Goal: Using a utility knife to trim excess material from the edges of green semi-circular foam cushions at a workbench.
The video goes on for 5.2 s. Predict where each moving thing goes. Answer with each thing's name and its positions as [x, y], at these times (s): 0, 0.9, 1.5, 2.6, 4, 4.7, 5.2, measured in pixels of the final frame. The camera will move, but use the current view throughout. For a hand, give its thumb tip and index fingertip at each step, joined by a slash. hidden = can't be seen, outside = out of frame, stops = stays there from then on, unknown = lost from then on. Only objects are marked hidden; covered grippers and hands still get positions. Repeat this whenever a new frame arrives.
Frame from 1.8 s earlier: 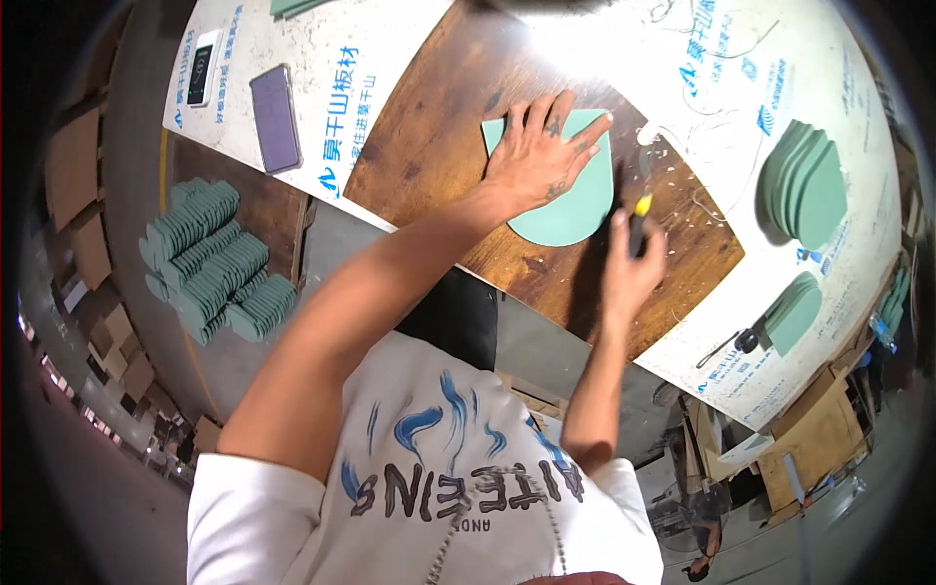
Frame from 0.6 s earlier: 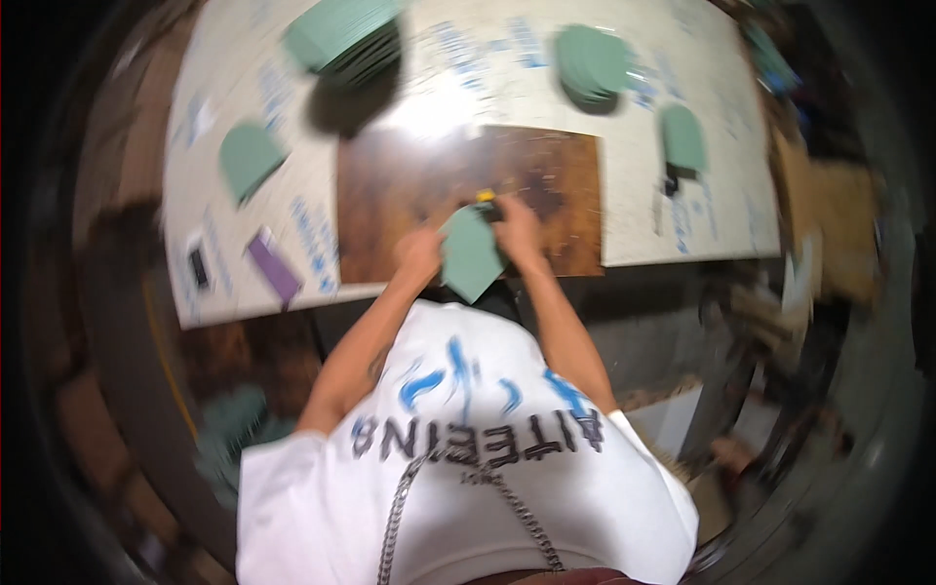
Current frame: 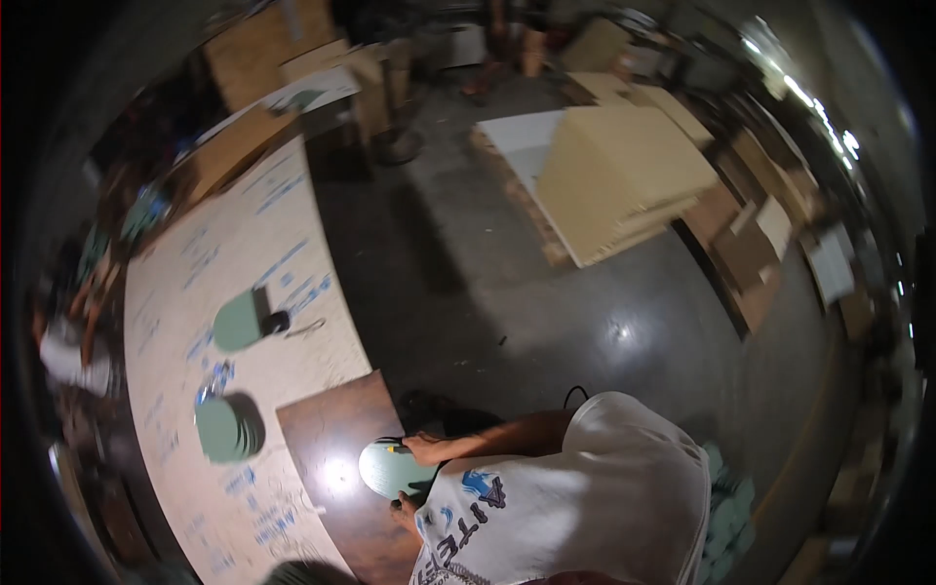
yellow and black utility knife: [399, 448] [391, 382] [310, 350] [279, 450] [241, 344] [180, 419] [246, 382]
green semi-circular foam cushion: [392, 468] [388, 433] [244, 430] outside [223, 441] [278, 519] [254, 484]
left hand: [401, 489]/[399, 494] [369, 475]/[362, 456] [375, 519]/[380, 510] [315, 559]/[313, 543] outside/[360, 576] outside [347, 579]/[349, 569]
right hand: [410, 453]/[395, 439] [390, 406]/[406, 403] [302, 365]/[308, 361] [292, 460]/[296, 458] [243, 358]/[243, 357] [214, 431]/[227, 439] [256, 391]/[261, 393]

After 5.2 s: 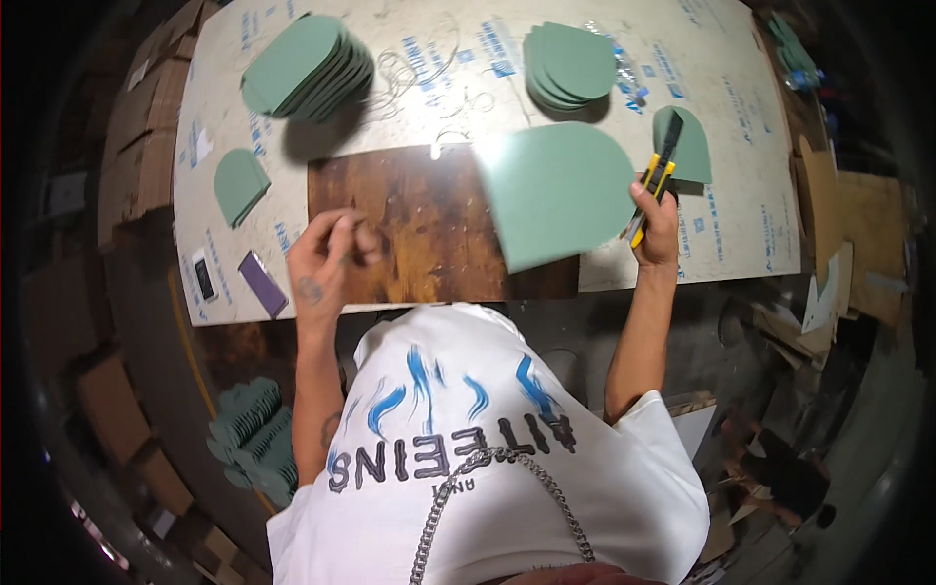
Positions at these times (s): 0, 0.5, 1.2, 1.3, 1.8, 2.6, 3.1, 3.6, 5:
yellow and black utility knife: [655, 178] [753, 132] [688, 116] [679, 120] [664, 136] [393, 192] [374, 183] [358, 146] [420, 305]
green semi-circular foam cushion: [556, 190] [710, 150] [692, 128] [688, 128] [681, 139] [602, 116] [602, 116] [602, 116] hidden
green semi-circular foam cushion: [291, 61] [291, 61] [291, 61] [291, 61] [291, 61] [317, 51] [313, 50] [310, 53] [383, 263]
left hand: [346, 221]/[361, 219] [296, 278]/[304, 279] [346, 329]/[351, 326] [346, 329]/[350, 326] [345, 288]/[350, 285] [273, 67]/[274, 68] [272, 75]/[275, 70] [276, 71]/[270, 67] [293, 169]/[296, 152]
right hand: [640, 189]/[631, 185] [731, 130]/[737, 136] [688, 125]/[698, 116] [675, 124]/[688, 120] [655, 146]/[658, 126] [372, 187]/[376, 187] [355, 174]/[357, 174] [337, 135]/[342, 135] [401, 295]/[411, 300]

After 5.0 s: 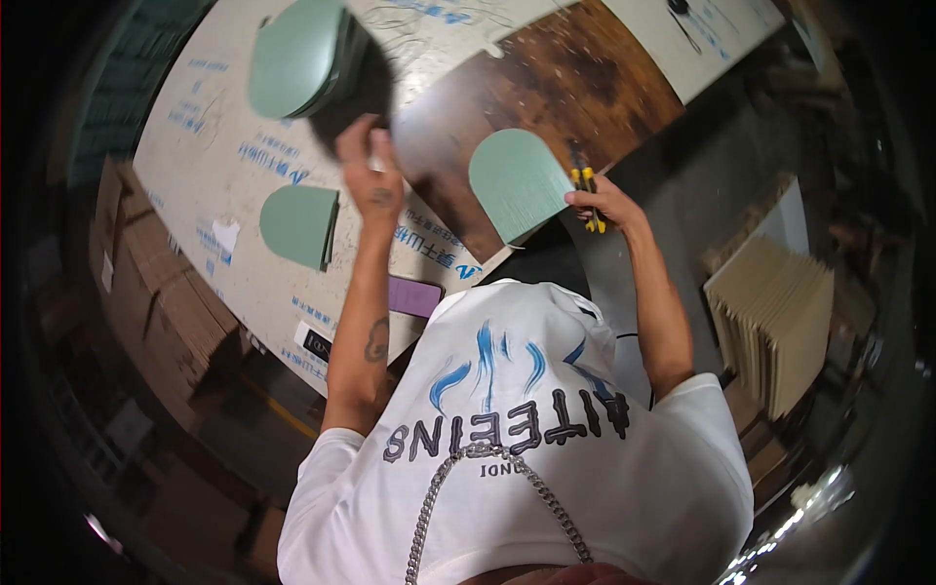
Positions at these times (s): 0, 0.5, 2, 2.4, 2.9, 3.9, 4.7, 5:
yellow and black utility knife: [588, 190] [593, 249] [543, 281] [562, 256] [553, 271] [544, 273] [533, 249] [532, 240]
green semi-circular foam cushion: [519, 183] [553, 185] [563, 195] [558, 196] [561, 200] [569, 201] [547, 198] [538, 186]
left hand: [377, 139]/[366, 124] [544, 192]/[537, 145] [549, 197]/[534, 153] [549, 194]/[535, 153] [547, 188]/[536, 150] [547, 186]/[531, 146] [517, 162]/[502, 129] [516, 158]/[502, 121]
right hand: [566, 193]/[574, 194] [587, 238]/[591, 232] [533, 296]/[542, 302] [548, 254]/[551, 249] [548, 279]/[555, 274] [541, 283]/[549, 279] [541, 228]/[530, 229] [538, 224]/[528, 224]

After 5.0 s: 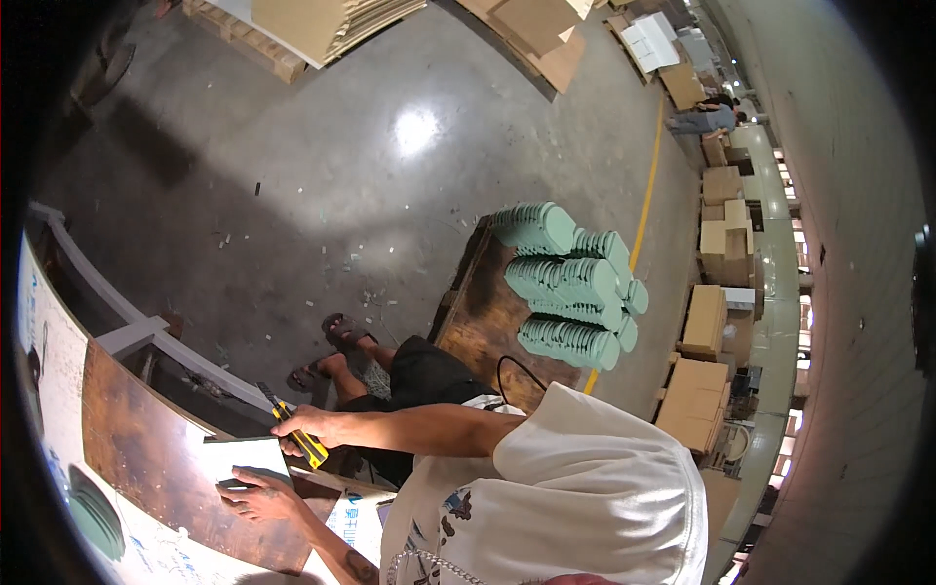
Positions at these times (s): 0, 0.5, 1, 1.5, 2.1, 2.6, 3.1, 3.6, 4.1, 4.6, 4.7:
yellow and black utility knife: [292, 427] [303, 439] [293, 401] [273, 432] [296, 385] [306, 403] [329, 424] [356, 395] [301, 422] [298, 434] [301, 437]
green semi-circular foam cushion: [244, 465] [248, 468] [264, 452] [291, 480] [255, 479] [266, 468] [267, 469] [265, 470] [263, 464] [244, 455] [240, 457]
left hand: [235, 469]/[216, 485] [233, 467]/[221, 478] [250, 453]/[242, 474] [267, 466]/[252, 501] [290, 467]/[246, 455] [247, 448]/[226, 466] [248, 451]/[226, 465] [247, 452]/[225, 465] [245, 463]/[225, 478] [247, 477]/[234, 493] [245, 476]/[225, 493]
right hand: [275, 432]/[281, 439] [270, 424]/[271, 433] [264, 403]/[280, 410] [274, 460]/[279, 443] [272, 395]/[275, 387] [308, 415]/[298, 396] [332, 436]/[334, 418] [355, 403]/[356, 389] [298, 439]/[281, 420] [298, 448]/[306, 434] [304, 448]/[308, 435]

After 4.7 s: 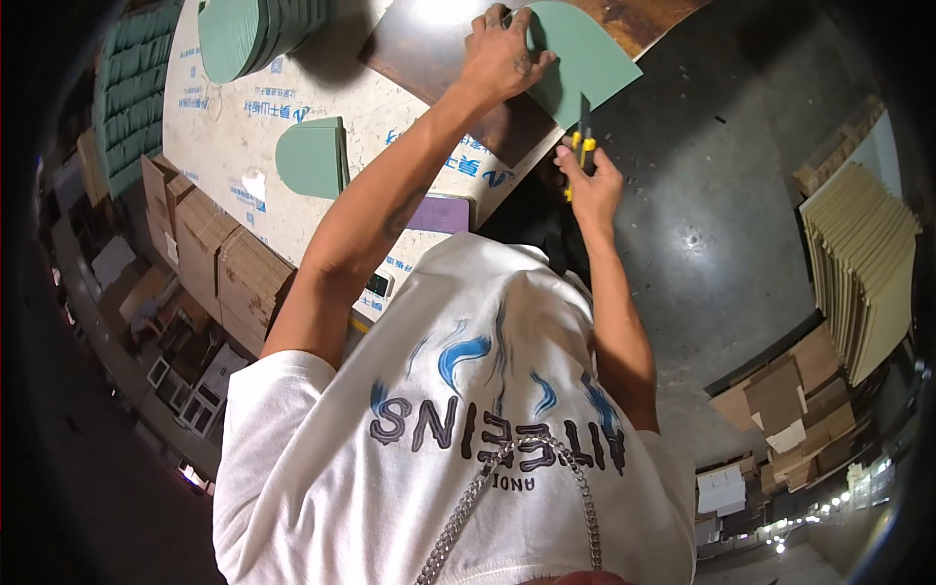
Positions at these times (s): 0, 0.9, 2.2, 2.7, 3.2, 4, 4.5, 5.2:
yellow and black utility knife: [579, 146] [624, 140] [636, 122] [628, 91] [634, 91] [642, 88] [646, 45] [658, 75]
green semi-circular foam cushion: [573, 61] [566, 51] [567, 50] [562, 53] [556, 55] [559, 37] stops
left hand: [545, 54]/[520, 13] [567, 27]/outside [553, 23]/outside [560, 23]/outside [548, 19]/[520, 5] outside [575, 9]/outside [573, 3]/outside
right hand: [569, 146]/[575, 152] [612, 143]/[632, 129] [632, 139]/[651, 121] [626, 106]/[643, 83] [630, 102]/[646, 85] [639, 107]/[655, 89] [643, 61]/[657, 45] [657, 89]/[671, 72]

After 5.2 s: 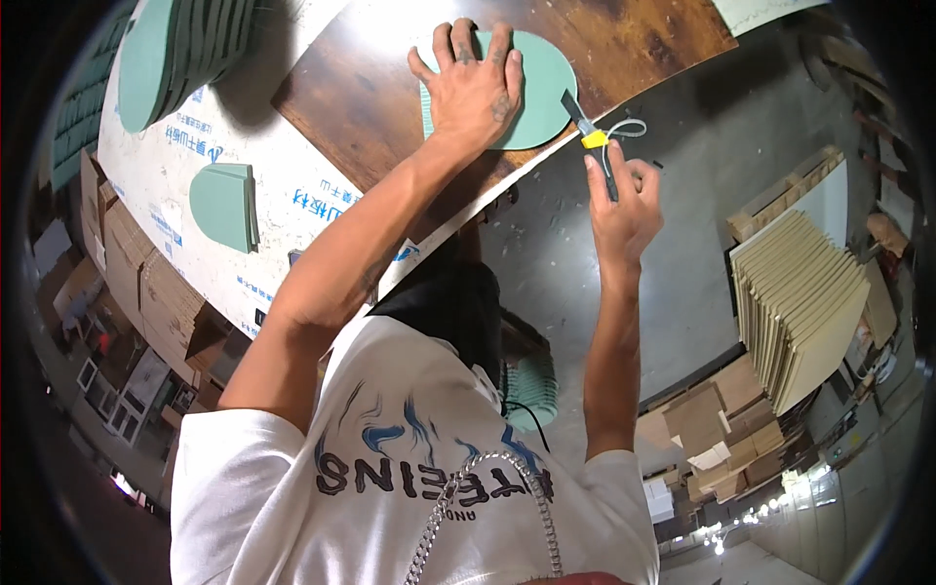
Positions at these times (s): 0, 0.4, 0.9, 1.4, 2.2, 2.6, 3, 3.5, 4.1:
yellow and black utility knife: [598, 148] [596, 136] [582, 132] [587, 144] [617, 45] [593, 220] [616, 213] [618, 195] [529, 182]
green semi-circular foam cushion: [497, 91] [500, 71] [494, 62] [508, 53] [511, 62] [532, 155] [539, 167] [515, 64] [496, 65]
left hand: [519, 56]/[511, 28] [543, 57]/[553, 24] [512, 30]/outside [509, 6]/outside [510, 13]/outside [561, 154]/[583, 120] [569, 204]/[587, 148] [517, 5]/outside [524, 29]/outside
right hand: [592, 163]/[613, 147] [588, 152]/[607, 132] [573, 149]/[596, 131] [579, 165]/[600, 143] [597, 59]/[626, 50] [560, 202]/[569, 207] [588, 203]/[594, 191] [631, 190]/[618, 171] [522, 200]/[542, 181]

